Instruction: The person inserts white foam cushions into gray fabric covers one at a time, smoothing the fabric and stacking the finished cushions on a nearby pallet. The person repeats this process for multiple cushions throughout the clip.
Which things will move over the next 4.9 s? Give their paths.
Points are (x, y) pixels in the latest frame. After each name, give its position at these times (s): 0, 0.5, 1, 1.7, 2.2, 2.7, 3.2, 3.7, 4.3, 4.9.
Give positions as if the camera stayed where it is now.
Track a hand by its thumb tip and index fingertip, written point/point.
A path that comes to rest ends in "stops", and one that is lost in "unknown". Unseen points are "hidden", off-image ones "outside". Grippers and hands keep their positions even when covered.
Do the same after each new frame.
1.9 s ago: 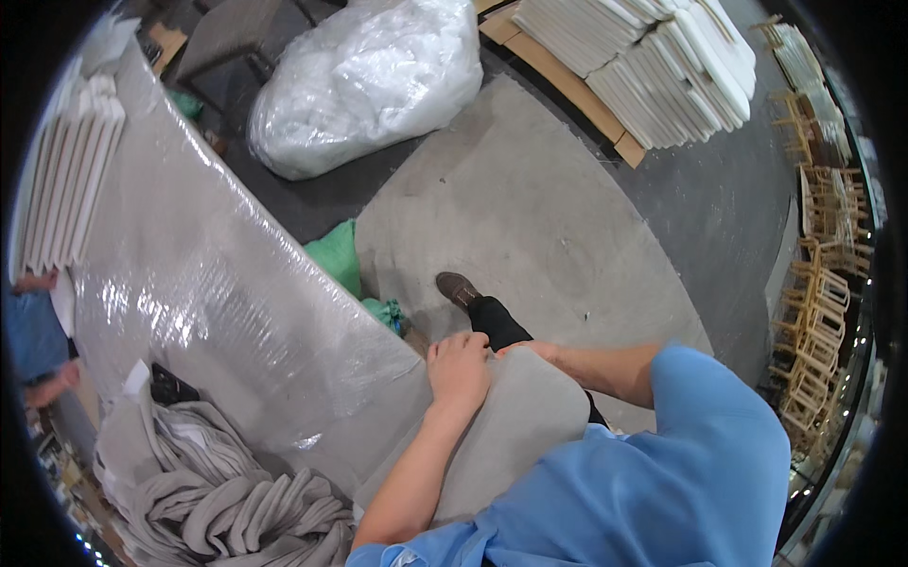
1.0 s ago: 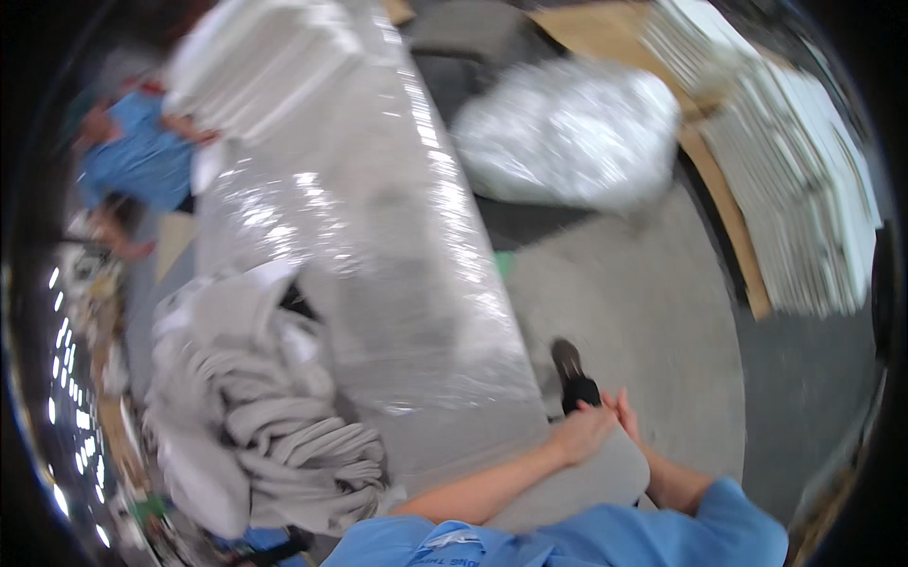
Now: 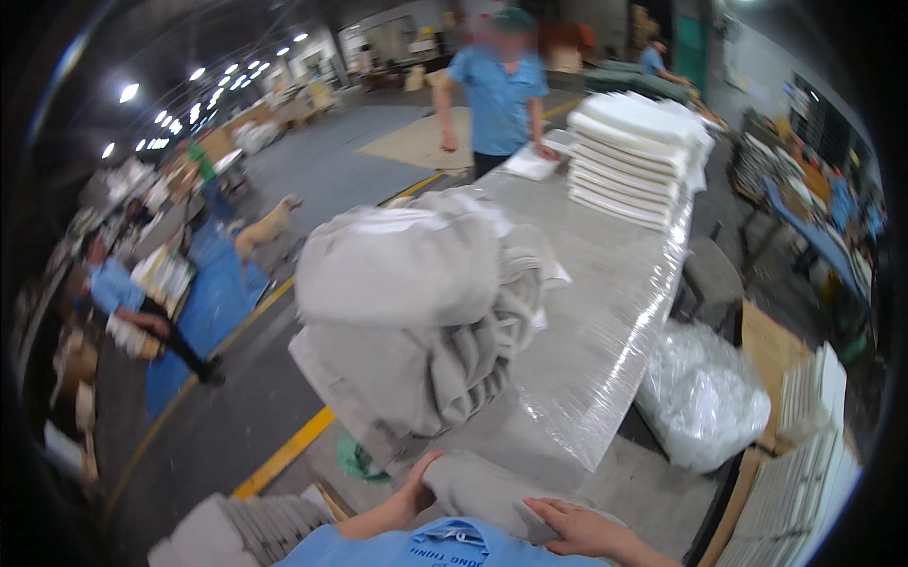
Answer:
foam cushion in gray fabric cover: (499, 499) (588, 496) (503, 470) (506, 484) (521, 492) (531, 498) stops
left hand: (440, 449)/(456, 453) (536, 463)/(529, 429) (534, 398)/(550, 415) (532, 464)/(530, 474) (596, 470)/(589, 470) (604, 511)/(595, 503) (591, 516)/(587, 507) (586, 523)/(582, 516) (593, 526)/(589, 518) (585, 526)/(589, 515)
right hand: (538, 548)/(530, 499) (609, 532)/(640, 495) (579, 496)/(620, 470) (565, 512)/(560, 509) (567, 514)/(558, 509) (569, 512)/(562, 507) (573, 518)/(561, 515) stops

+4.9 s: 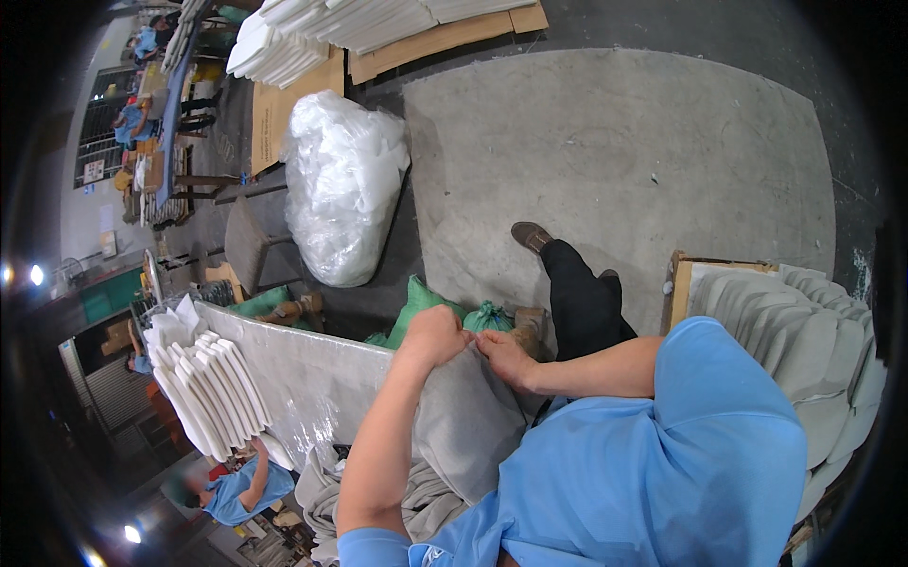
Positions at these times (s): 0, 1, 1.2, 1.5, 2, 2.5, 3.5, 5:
foam cushion in gray fabric cover: (468, 421) (511, 389) (524, 380) (545, 369) (529, 383) (545, 376) (562, 365) (515, 396)
left hand: (468, 336)/(456, 336) (504, 295)/(506, 307) (510, 300)/(512, 307) (521, 301)/(517, 308) (508, 308)/(505, 315) (507, 309)/(505, 319) (512, 303)/(512, 319) (500, 430)/(520, 432)
right hand: (473, 332)/(471, 350) (507, 292)/(505, 313) (513, 297)/(513, 316) (525, 303)/(523, 315) (511, 293)/(505, 319) (513, 311)/(513, 317) (524, 306)/(519, 314) (444, 397)/(439, 368)

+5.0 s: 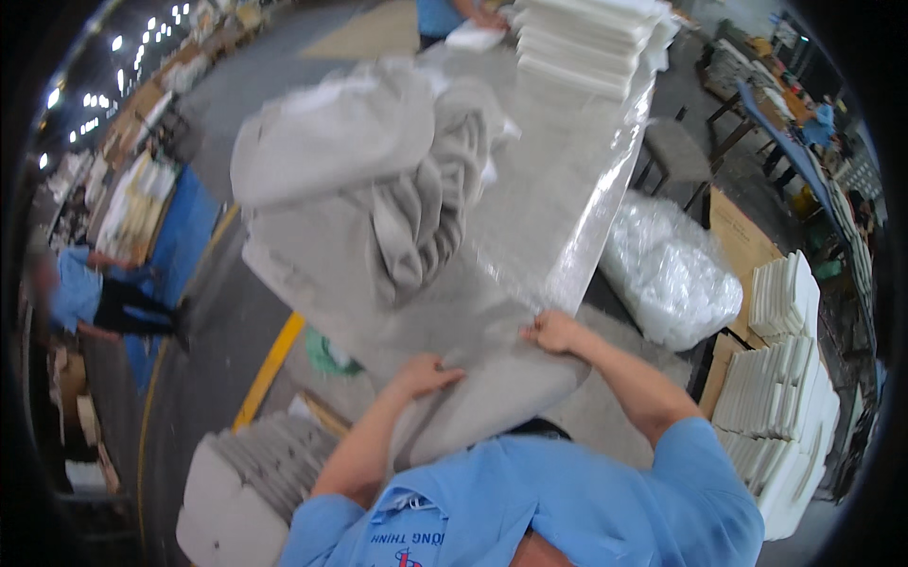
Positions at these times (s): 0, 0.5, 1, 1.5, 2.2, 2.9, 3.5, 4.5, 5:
foam cushion in gray fabric cover: (490, 397) (491, 398) (481, 388) (479, 386) (546, 271) (480, 375) (503, 393) (480, 327) (493, 348)
left hand: (460, 366)/(440, 373) (428, 365)/(425, 375) (420, 381)/(408, 392) (410, 379)/(402, 389) (405, 362)/(431, 351) (369, 376)/(389, 373) (404, 400)/(408, 414) (368, 382)/(353, 371) (425, 421)/(404, 391)
right hand: (518, 333)/(538, 335) (511, 321)/(529, 327) (502, 311)/(516, 317) (502, 303)/(517, 308) (618, 315)/(623, 277) (535, 404)/(503, 380) (580, 333)/(586, 337) (589, 261)/(569, 274) (613, 262)/(568, 283)

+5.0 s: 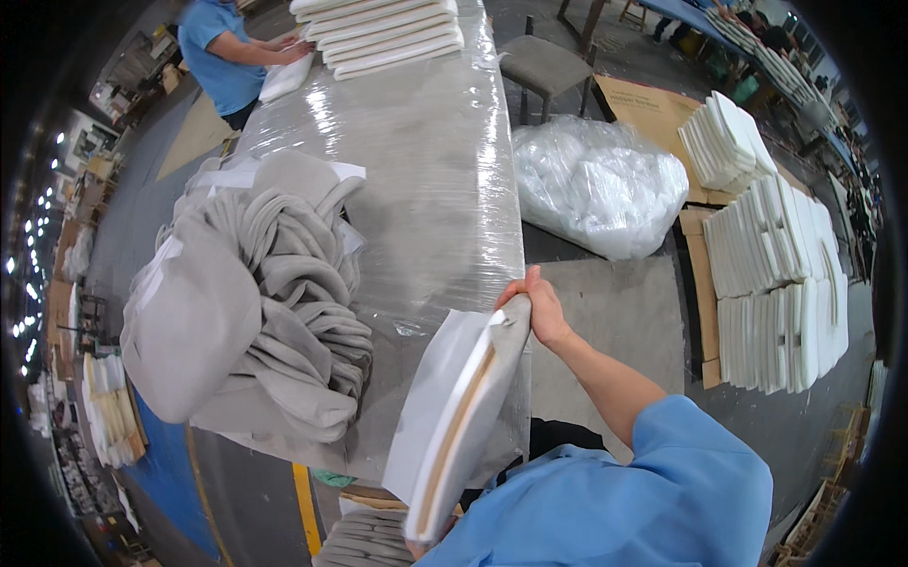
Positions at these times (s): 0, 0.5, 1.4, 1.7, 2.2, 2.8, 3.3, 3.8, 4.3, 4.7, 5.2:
foam cushion in gray fabric cover: (461, 418) (466, 406) (499, 421) (513, 409) (501, 400) (515, 375) (505, 391) (504, 403) (470, 438) (435, 437) (448, 440)
left hand: (445, 504)/(412, 483) (423, 502)/(408, 484) (537, 256)/(530, 255) (526, 255)/(530, 254) (479, 263)/(501, 263) (477, 242)/(525, 262) (505, 259)/(541, 286) (514, 347)/(528, 355) (439, 451)/(361, 394) (434, 499)/(363, 456) (448, 523)/(376, 493)
right hand: (535, 264)/(499, 307) (539, 265)/(512, 306) (578, 259)/(541, 254) (589, 255)/(559, 245) (581, 257)/(523, 243) (553, 257)/(512, 251) (538, 269)/(514, 260) (505, 235)/(469, 253) (386, 367)/(385, 364) (447, 309)/(452, 314) (470, 289)/(474, 299)

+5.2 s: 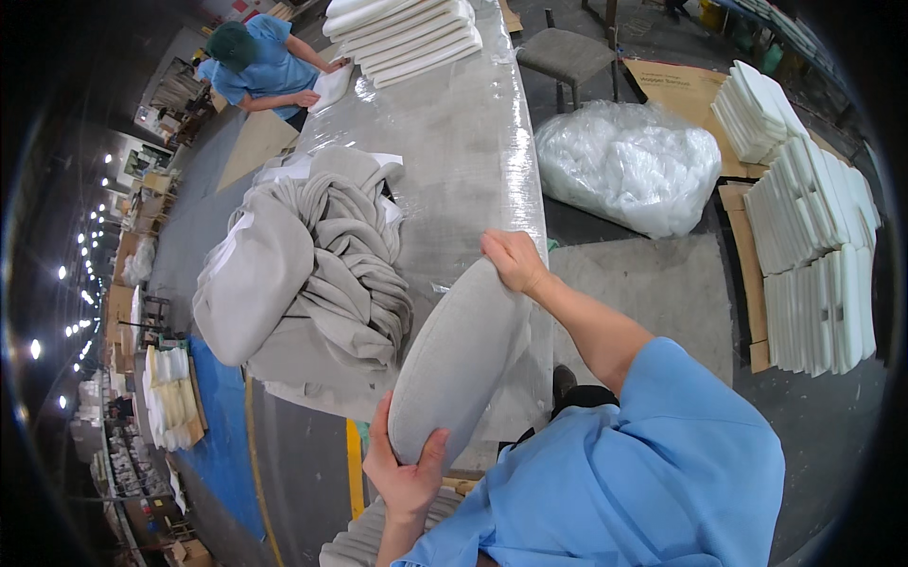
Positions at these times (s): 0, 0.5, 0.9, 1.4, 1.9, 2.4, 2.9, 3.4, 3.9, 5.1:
foam cushion in gray fabric cover: (457, 361) (470, 378) (461, 394) (493, 349) (501, 342) (515, 340) (506, 337) (507, 341) (476, 320) (485, 320)
left hand: (444, 430)/(386, 395) (460, 466)/(403, 449) (397, 468)/(390, 455) (476, 430)/(481, 431) (464, 307)/(464, 289) (470, 258)/(464, 238) (446, 253)/(457, 254) (448, 239)/(454, 245) (444, 263)/(447, 257) (440, 196)/(451, 184)
right hand: (483, 239)/(491, 252) (491, 237)/(488, 250) (487, 245)/(477, 272) (466, 234)/(452, 228) (459, 243)/(454, 238) (462, 237)/(455, 232) (457, 233)/(453, 234) (459, 226)/(462, 229) (459, 249)/(460, 250) (467, 196)/(459, 188)

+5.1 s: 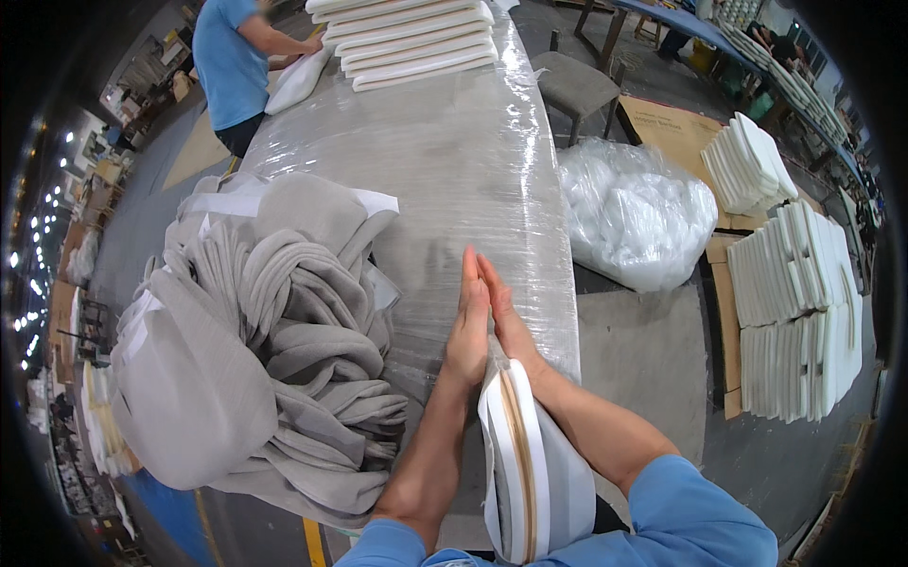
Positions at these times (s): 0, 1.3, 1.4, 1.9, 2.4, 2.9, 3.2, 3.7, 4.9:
foam cushion in gray fabric cover: (528, 461) (541, 473) (537, 468) (537, 437) (540, 434) (547, 433) (543, 411) (509, 492) (504, 482)
left hand: (467, 282)/(470, 253) (498, 360)/(499, 344) (484, 356)/(495, 337) (475, 254)/(482, 229) (452, 244)/(456, 231) (465, 278)/(469, 259) (479, 435)/(464, 421) outside/(434, 536) (454, 476)/(448, 479)
right hand: (509, 285)/(479, 258) (512, 340)/(509, 339) (514, 335)/(511, 335) (517, 220)/(481, 215) (509, 224)/(494, 209) (499, 268)/(513, 230) (591, 311)/(583, 321) (593, 384)/(567, 398) (505, 409)/(513, 404)

